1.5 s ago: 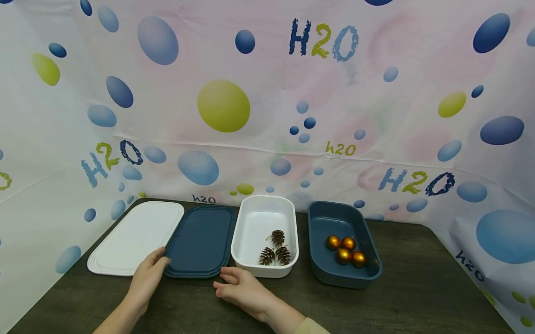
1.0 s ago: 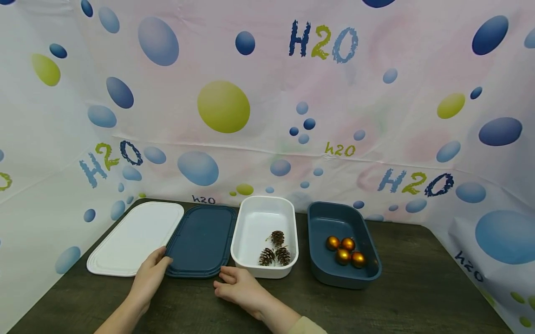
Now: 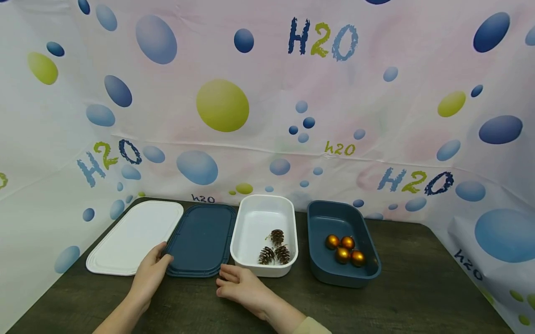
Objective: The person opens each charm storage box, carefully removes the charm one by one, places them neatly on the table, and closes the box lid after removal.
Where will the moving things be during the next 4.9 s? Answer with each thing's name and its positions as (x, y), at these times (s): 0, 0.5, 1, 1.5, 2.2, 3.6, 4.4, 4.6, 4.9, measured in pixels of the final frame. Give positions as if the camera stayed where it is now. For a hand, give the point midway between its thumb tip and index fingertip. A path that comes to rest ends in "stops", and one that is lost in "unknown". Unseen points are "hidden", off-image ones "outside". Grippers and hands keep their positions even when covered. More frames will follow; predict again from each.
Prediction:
white-tipped pine cone ornament: (266, 256) (266, 256) (266, 256) (266, 256) (265, 255) (261, 249) (242, 288) (239, 292) (238, 294)
left hand: (167, 248) (198, 239) (228, 242) (239, 246) stops
right hand: (217, 280) (220, 277) (251, 249) (261, 250) (259, 255) (255, 252) (239, 292) (236, 296) (234, 297)

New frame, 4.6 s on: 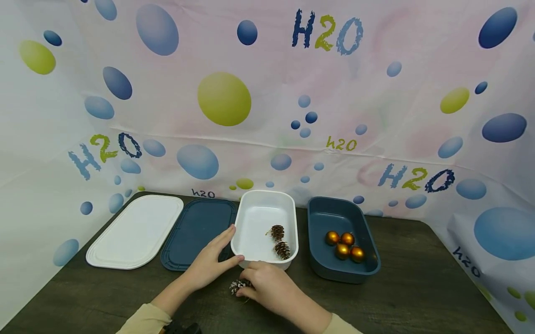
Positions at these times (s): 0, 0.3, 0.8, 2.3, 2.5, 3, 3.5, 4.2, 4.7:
brown pine cone ornament: (277, 233) (277, 233) (277, 233) (277, 233) (274, 232) (274, 233) (272, 229) (268, 253) (267, 283)
right hand: (237, 290) (235, 292) (238, 285) (271, 229) (269, 231) (270, 236) (270, 234) (268, 259) (268, 288)

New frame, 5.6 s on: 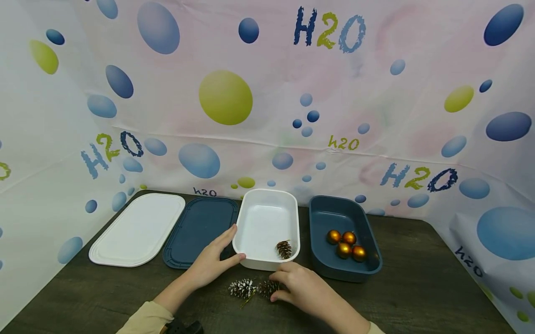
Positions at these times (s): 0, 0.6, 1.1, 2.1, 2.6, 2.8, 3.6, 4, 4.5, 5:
white-tipped pine cone ornament: (284, 250) (284, 250) (284, 250) (282, 247) (281, 246) (281, 241) (280, 252) (264, 235) stops
right hand: (269, 292) (274, 263) (276, 241) (275, 250) (274, 247) (275, 241) (288, 249) (281, 244) (269, 234) (260, 232)

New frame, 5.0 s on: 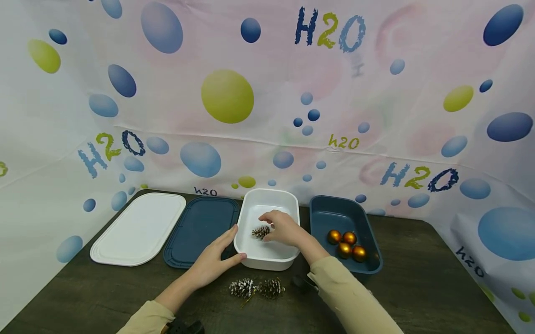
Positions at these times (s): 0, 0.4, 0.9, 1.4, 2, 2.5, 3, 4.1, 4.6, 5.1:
white-tipped pine cone ornament: (262, 232) (262, 231) (261, 227) (267, 234) (291, 262) (298, 286) (296, 290) stops
right hand: (260, 232) (261, 235) (259, 231) (267, 238) (290, 266) (299, 289) (297, 293) (338, 253) (367, 248) (370, 251)

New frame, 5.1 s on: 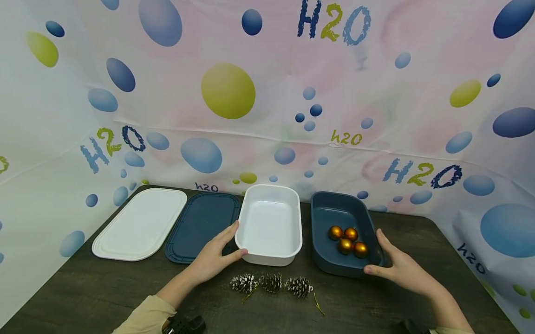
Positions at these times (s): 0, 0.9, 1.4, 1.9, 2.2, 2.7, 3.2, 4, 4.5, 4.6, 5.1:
shiny orange ball ornament: (335, 232) (335, 232) (335, 232) (335, 232) (335, 232) (338, 231) (339, 234) (344, 220) (277, 253) (263, 262) (233, 289)
left hand: (241, 236) (263, 218) (314, 215) (345, 220) (349, 223) (342, 227) (340, 234) (345, 221) (281, 253) (268, 264) (239, 293)

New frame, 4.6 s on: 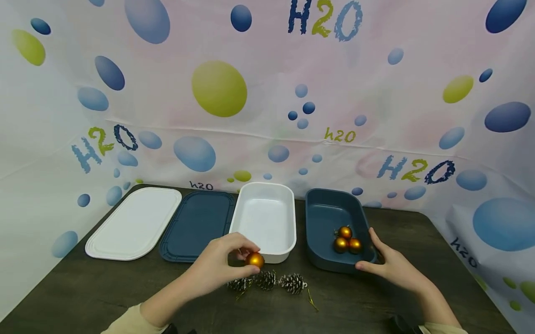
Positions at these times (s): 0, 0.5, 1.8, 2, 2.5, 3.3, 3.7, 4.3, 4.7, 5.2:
shiny orange ball ornament: (255, 261) (226, 288) (225, 293) (223, 294) (220, 300) stops
left hand: (261, 263) (232, 292) (230, 296) (229, 296) (230, 283) (278, 235) (320, 230) (345, 236) (345, 240) (344, 241)

